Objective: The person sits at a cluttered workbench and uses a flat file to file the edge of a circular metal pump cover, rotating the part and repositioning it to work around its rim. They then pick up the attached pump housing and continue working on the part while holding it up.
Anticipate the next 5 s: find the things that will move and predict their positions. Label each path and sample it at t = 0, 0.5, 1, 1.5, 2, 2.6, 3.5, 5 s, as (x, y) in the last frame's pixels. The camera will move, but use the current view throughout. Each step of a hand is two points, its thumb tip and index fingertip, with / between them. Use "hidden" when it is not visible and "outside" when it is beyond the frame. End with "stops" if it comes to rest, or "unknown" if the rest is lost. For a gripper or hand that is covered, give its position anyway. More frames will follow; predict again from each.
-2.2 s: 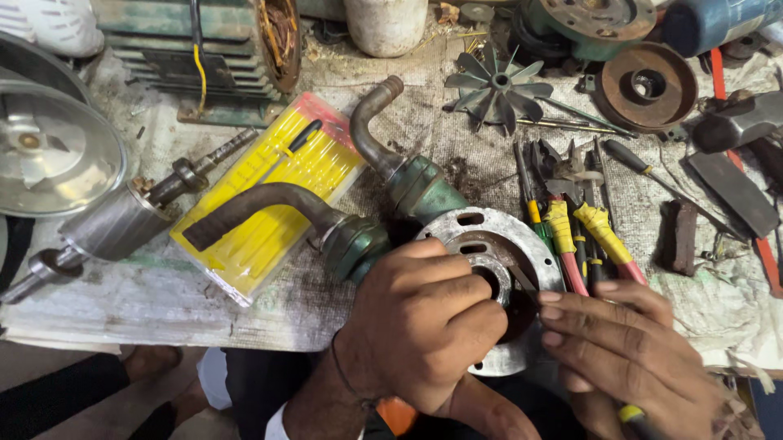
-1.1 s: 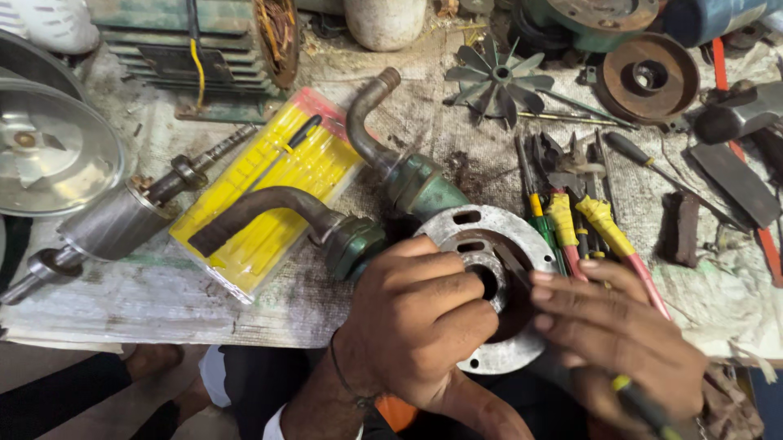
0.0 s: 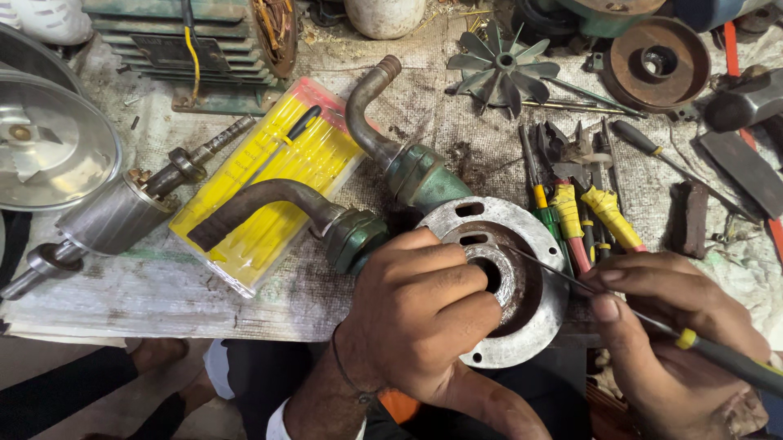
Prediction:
flat file with black and yellow handle: (630, 312) (621, 317) (578, 344) (565, 333) (572, 334) (563, 340) (562, 312) (642, 262)
left hand: (533, 422)/(443, 331) (533, 422)/(446, 330) (537, 409)/(448, 330) (537, 416)/(446, 333) (539, 433)/(449, 337) (528, 421)/(445, 339) (547, 429)/(467, 330) (567, 390)/(459, 343)
right hand: (607, 301)/(626, 285) (587, 327)/(589, 289) (571, 348)/(556, 310) (548, 314)/(529, 283) (571, 342)/(542, 304) (565, 333)/(543, 297) (525, 287)/(520, 254) (596, 260)/(600, 251)

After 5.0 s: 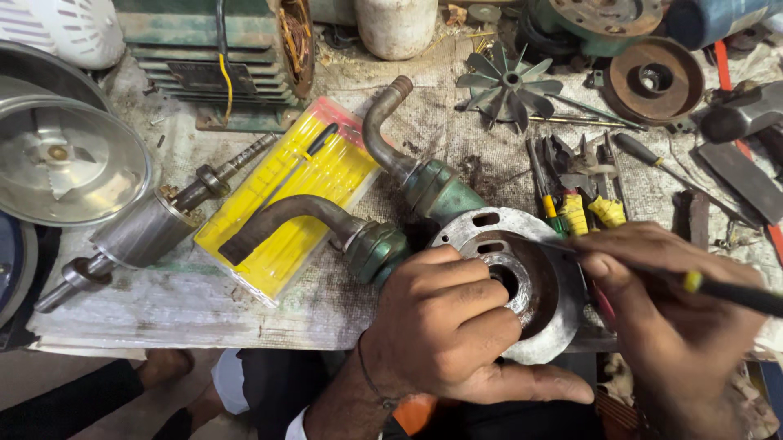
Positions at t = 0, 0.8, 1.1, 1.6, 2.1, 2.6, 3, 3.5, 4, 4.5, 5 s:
green pump housing with round metal flange and two bent pipes: (487, 269) (485, 274) (482, 273) (481, 270) (485, 259) (440, 195) (434, 196) (439, 170) (444, 167) (436, 188) (405, 222)
flat file with black and yellow handle: (648, 269) (633, 219) (645, 219) (684, 238) (614, 298) (587, 282) (576, 266) (606, 257) (597, 252) (507, 277) (449, 280)
left hand: (582, 395)/(475, 350) outside/(388, 225) (377, 236)/(317, 213) (361, 231)/(344, 257) (433, 230)/(384, 202) (446, 150)/(323, 89) (416, 178)/(298, 112) (387, 155)/(284, 97) (425, 147)/(338, 84) (421, 185)/(366, 140) (394, 221)/(340, 203)
right hand: (603, 268)/(607, 259) (560, 213)/(564, 208) (590, 227)/(616, 178) (703, 267)/(679, 254) (539, 364)/(592, 277) (513, 304)/(559, 259) (562, 285)/(563, 224) (596, 266)/(598, 232) (582, 265)/(590, 235) (519, 315)/(502, 257) (480, 328)/(445, 277)

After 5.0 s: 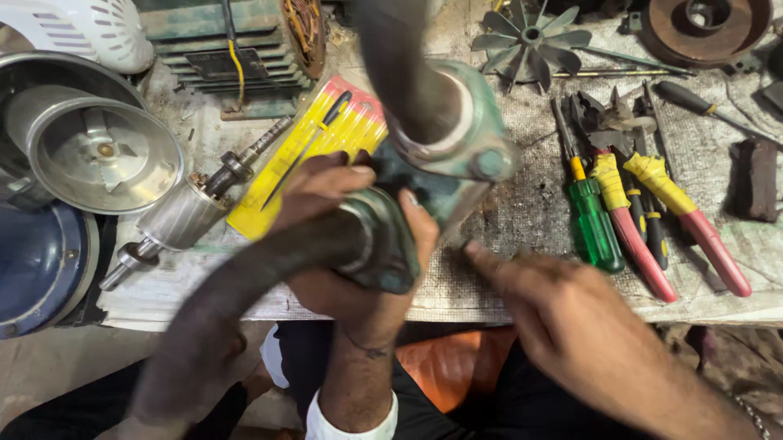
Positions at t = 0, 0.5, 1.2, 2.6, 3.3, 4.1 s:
green pump housing with round metal flange and two bent pipes: (422, 196) (433, 192) (431, 202) (409, 222) stops
flat file with black and yellow handle: (477, 257) (478, 268) (476, 274) (474, 257) (484, 243) (469, 249)
left hand: (412, 196)/(354, 179) (423, 190)/(366, 198) (420, 199)/(350, 214) (347, 254)/(340, 240) (353, 253)/(363, 242) (336, 255)/(341, 238)
right hand: (511, 304)/(473, 253) (516, 320)/(475, 257) (517, 330)/(487, 280) (532, 332)/(485, 259) (538, 316)/(493, 249) (522, 315)/(478, 256)

